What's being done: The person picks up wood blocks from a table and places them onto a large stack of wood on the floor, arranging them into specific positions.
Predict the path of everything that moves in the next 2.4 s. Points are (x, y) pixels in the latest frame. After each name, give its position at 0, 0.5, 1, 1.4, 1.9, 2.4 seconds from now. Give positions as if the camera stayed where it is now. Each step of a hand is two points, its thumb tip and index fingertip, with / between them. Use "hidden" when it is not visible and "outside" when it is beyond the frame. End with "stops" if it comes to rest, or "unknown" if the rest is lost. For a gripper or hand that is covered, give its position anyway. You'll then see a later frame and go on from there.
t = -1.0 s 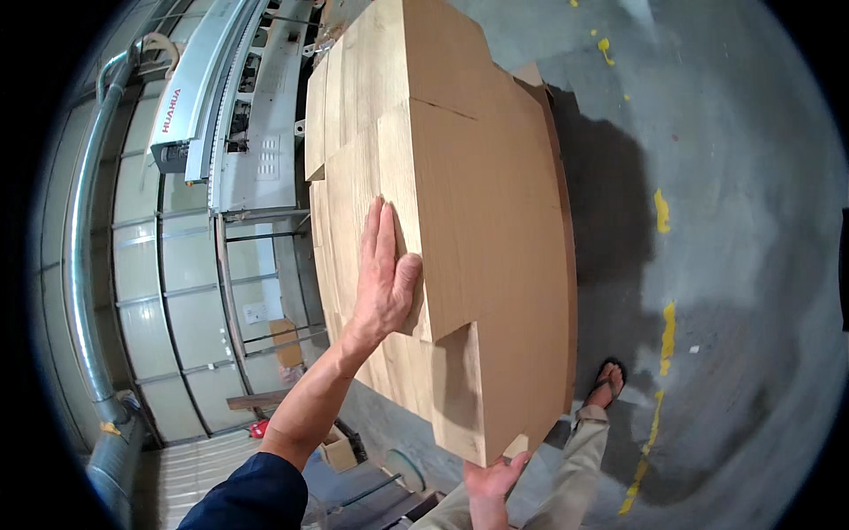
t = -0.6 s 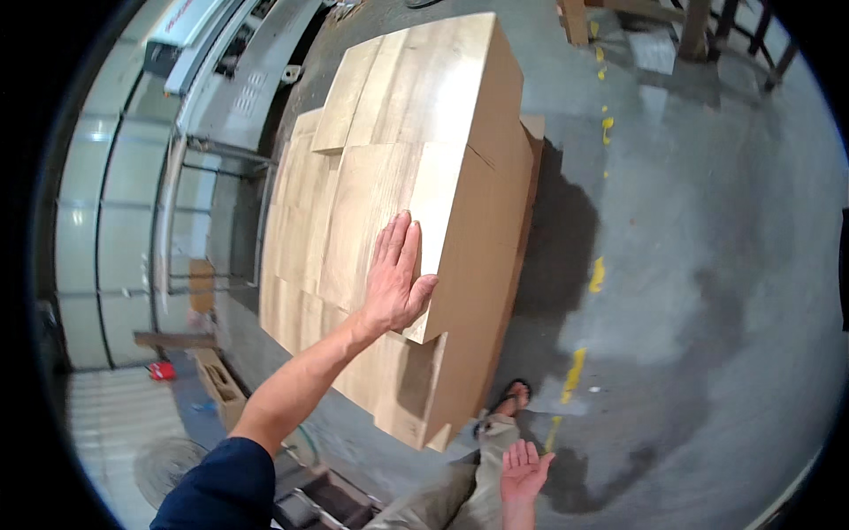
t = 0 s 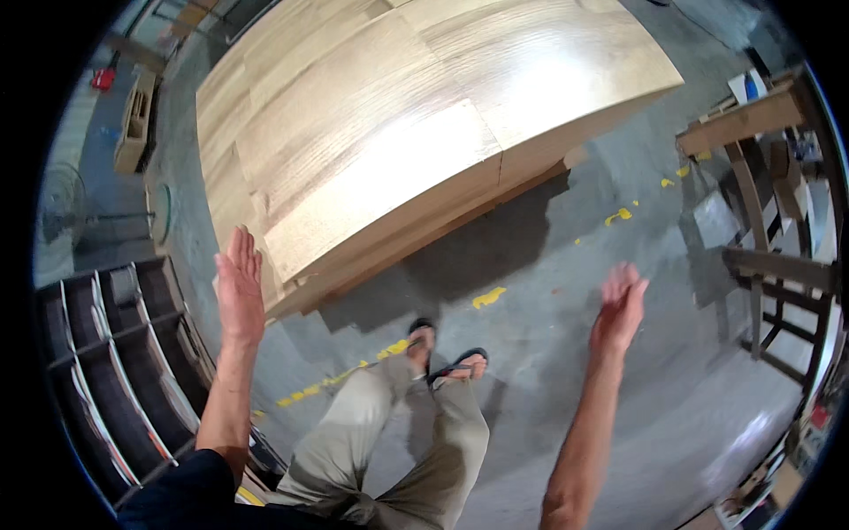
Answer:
left hand: (216, 254)/(239, 230) (244, 305)/(272, 248) (242, 284)/(247, 240) (240, 290)/(257, 237) (217, 352)/(223, 333) (217, 334)/(228, 304)
right hand: (647, 284)/(628, 268) (720, 85)/(674, 69) (700, 53)/(655, 36) (695, 54)/(649, 34) (690, 77)/(659, 54) (693, 73)/(663, 49)

